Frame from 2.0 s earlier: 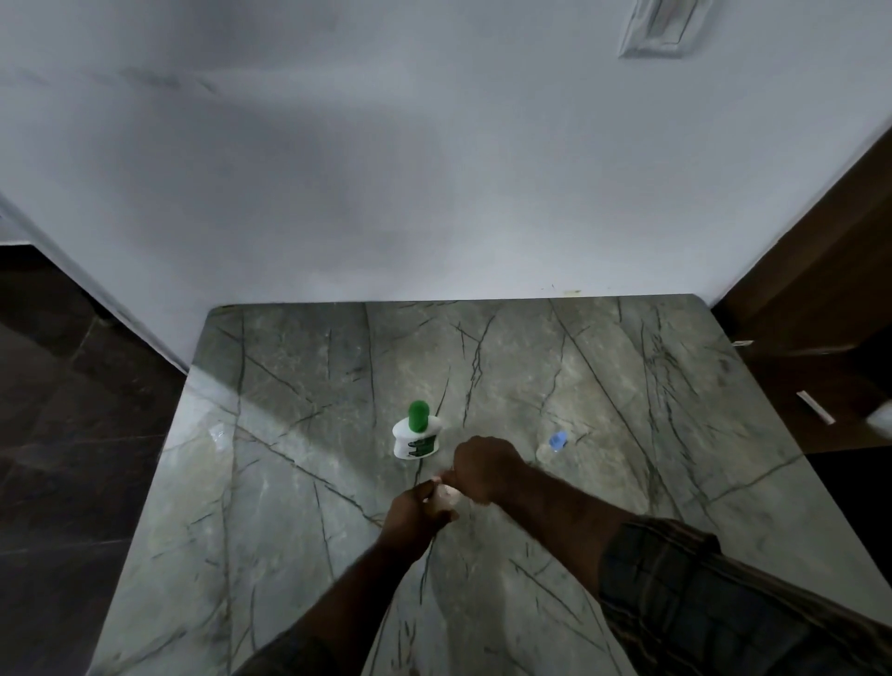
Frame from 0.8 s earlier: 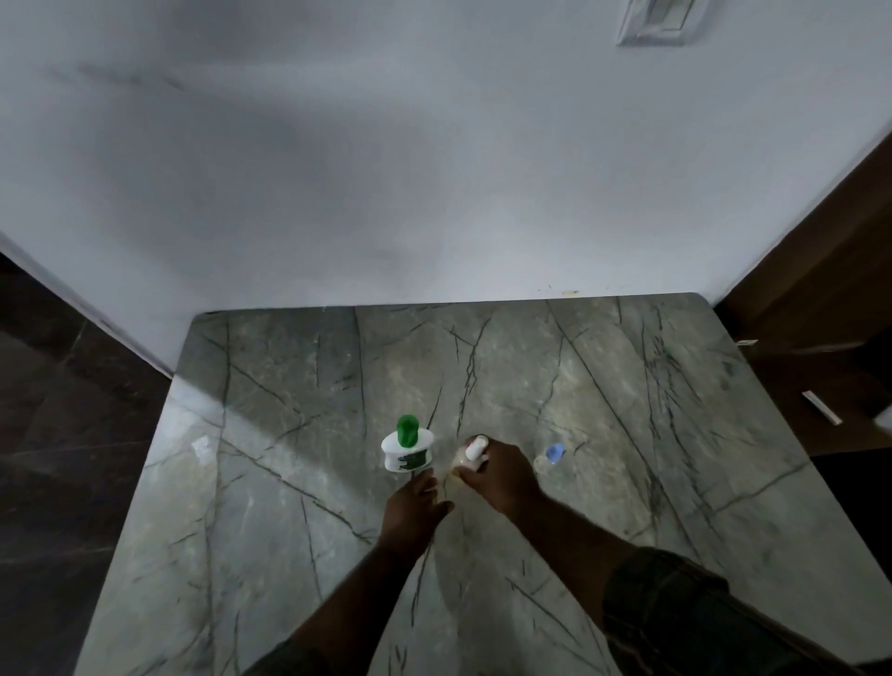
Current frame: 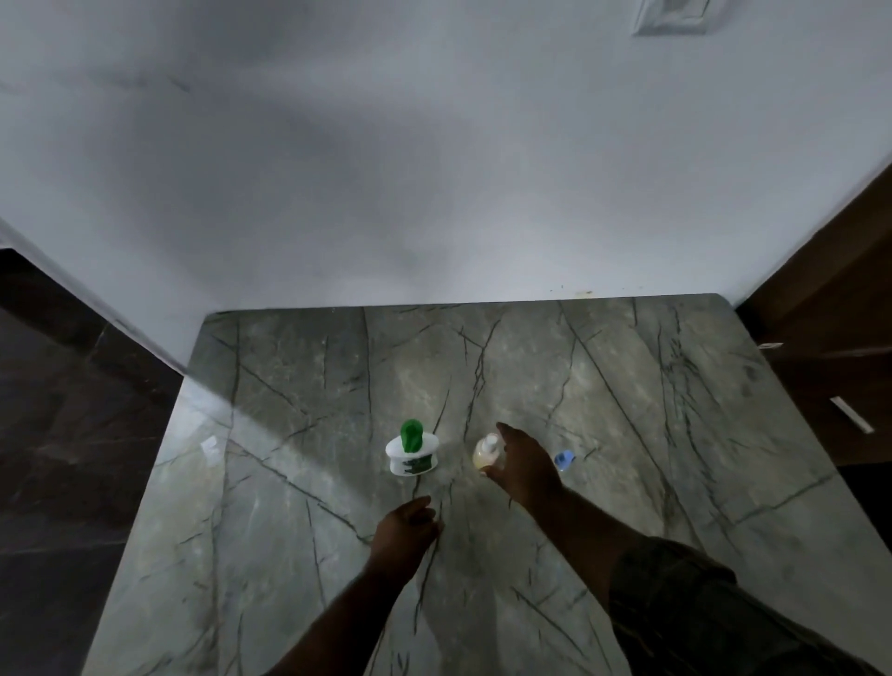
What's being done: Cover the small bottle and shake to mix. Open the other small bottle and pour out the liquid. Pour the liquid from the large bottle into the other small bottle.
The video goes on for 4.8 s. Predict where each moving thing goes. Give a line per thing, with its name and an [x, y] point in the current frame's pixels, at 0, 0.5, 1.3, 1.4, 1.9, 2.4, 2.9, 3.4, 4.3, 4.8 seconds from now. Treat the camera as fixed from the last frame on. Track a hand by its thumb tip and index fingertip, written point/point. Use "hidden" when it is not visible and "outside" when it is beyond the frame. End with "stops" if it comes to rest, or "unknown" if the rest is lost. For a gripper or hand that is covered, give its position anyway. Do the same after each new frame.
small clear spray bottle: [557, 470] [554, 465] [474, 509] [471, 514] [467, 526] [472, 522] [462, 531] [464, 540] [413, 537] [409, 526]
blue spray cap with tube: [564, 460] [560, 455] [488, 489] [487, 489] [474, 507] [486, 493] [477, 508] [475, 528] [485, 480] [478, 473]
left hand: [441, 527]/[429, 503] [464, 530]/[453, 503] [492, 529]/[482, 503] [486, 529]/[478, 507] [482, 551]/[476, 544] [482, 539]/[471, 527] [459, 548]/[462, 555] [475, 562]/[471, 558] [430, 552]/[422, 553] [427, 541]/[421, 541]
right hand: [482, 469]/[500, 424] [558, 456]/[555, 435] [476, 489]/[487, 484] [466, 489]/[489, 487] [461, 515]/[484, 517] [462, 495]/[492, 514] [456, 521]/[469, 509] [454, 513]/[474, 517] [481, 483]/[476, 485] [474, 477]/[484, 487]

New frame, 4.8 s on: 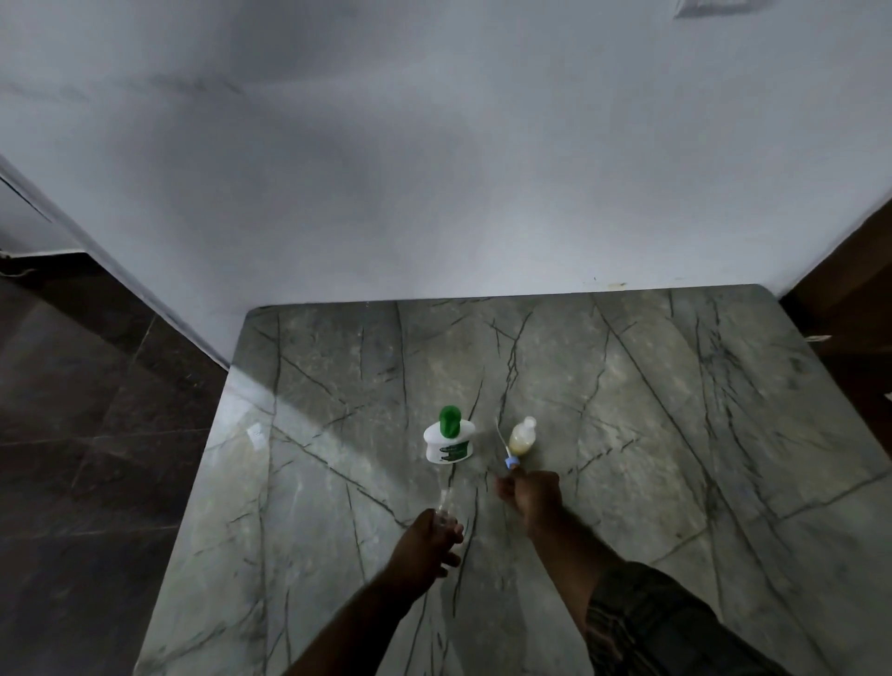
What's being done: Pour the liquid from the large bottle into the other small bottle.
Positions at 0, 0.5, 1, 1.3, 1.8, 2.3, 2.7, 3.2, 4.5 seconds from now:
small clear spray bottle: [445, 512] [439, 471] [438, 468] [446, 457] [450, 453] stops
left hand: [463, 526]/[457, 527] [455, 476]/[454, 481] [454, 468]/[457, 484] [460, 460]/[460, 474] [467, 462]/[465, 470] [468, 470]/[465, 472] stops
right hand: [507, 466]/[516, 477] [454, 414]/[459, 409] [444, 420]/[445, 415] [444, 417]/[447, 409] [446, 419]/[445, 412] [445, 427]/[445, 419] [445, 423]/[445, 415] [444, 422]/[447, 415] [442, 427]/[454, 420]

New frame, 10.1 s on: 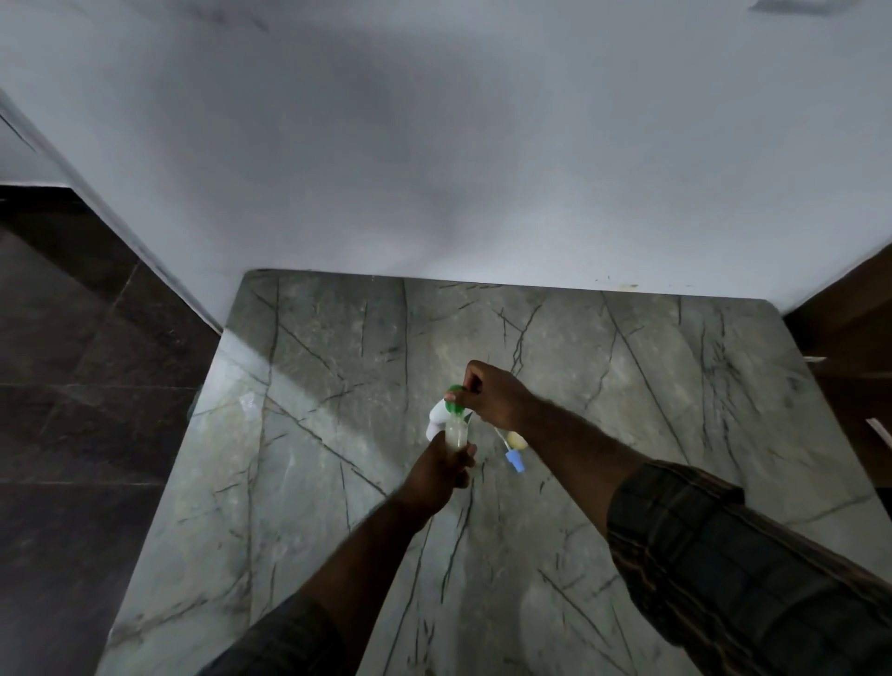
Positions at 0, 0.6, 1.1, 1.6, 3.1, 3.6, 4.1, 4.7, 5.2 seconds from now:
left hand: [474, 446]/[470, 444] [475, 446]/[472, 444] [477, 436]/[477, 441] [465, 438]/[474, 449] [462, 432]/[469, 432] [459, 428]/[472, 438] [458, 434]/[470, 436] [459, 427]/[470, 427] [459, 415]/[470, 425]
right hand: [446, 394]/[468, 394] [446, 393]/[468, 393] [447, 390]/[469, 385] [446, 395]/[469, 393] [444, 379]/[466, 380] [447, 381]/[467, 384] [447, 382]/[466, 387] [445, 373]/[464, 379] [446, 371]/[465, 382]

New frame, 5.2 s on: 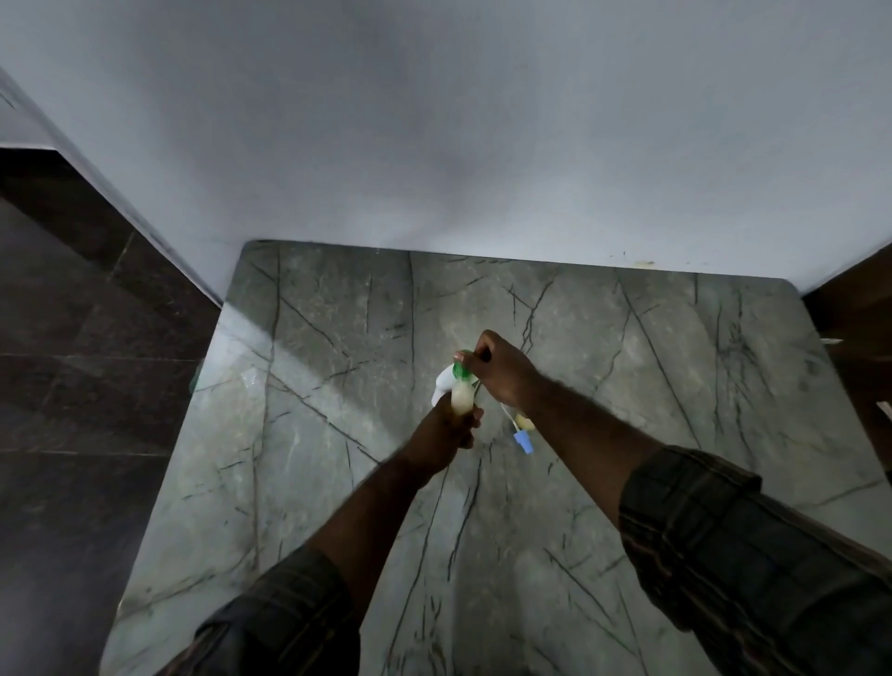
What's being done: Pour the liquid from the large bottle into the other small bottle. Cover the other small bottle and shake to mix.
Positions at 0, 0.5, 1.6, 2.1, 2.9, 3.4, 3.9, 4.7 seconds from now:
small clear spray bottle: [463, 399] [462, 401] [460, 400] [461, 395] [456, 404] [453, 415] [456, 423] [462, 433]
blue spray cap with tube: [524, 440] [524, 440] [524, 440] [524, 440] [524, 440] [516, 441] [521, 456] [517, 388]
left hand: [469, 396]/[479, 407] [467, 403]/[479, 408] [466, 400]/[475, 397] [471, 393]/[478, 393] [474, 425]/[470, 414] [476, 429]/[468, 418] [474, 439]/[470, 432] [477, 447]/[478, 438]
right hand: [456, 351]/[475, 362] [457, 357]/[474, 368] [456, 354]/[474, 365] [455, 346]/[473, 362] [524, 437]/[535, 442] [512, 437]/[516, 435] [508, 455]/[512, 449] [513, 392]/[510, 381]

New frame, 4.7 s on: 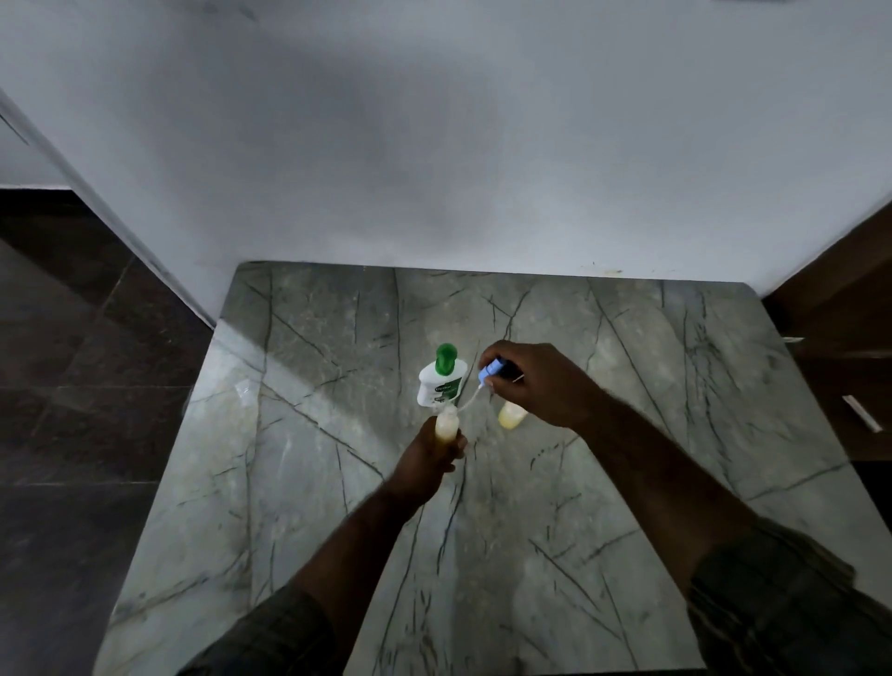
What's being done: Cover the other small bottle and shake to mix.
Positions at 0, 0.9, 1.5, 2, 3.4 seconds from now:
small clear spray bottle: [446, 425] [452, 421] [463, 433] [468, 428] [558, 416]
blue spray cap with tube: [489, 371] [468, 393] [472, 404] [475, 413] [575, 399]
left hand: [460, 437]/[461, 430] [462, 434]/[468, 423] [473, 431]/[478, 423] [481, 439]/[478, 423] [510, 459]/[497, 427]
right hand: [489, 379]/[486, 370] [467, 400]/[459, 391] [446, 412]/[470, 400] [481, 422]/[464, 394] [555, 418]/[568, 409]

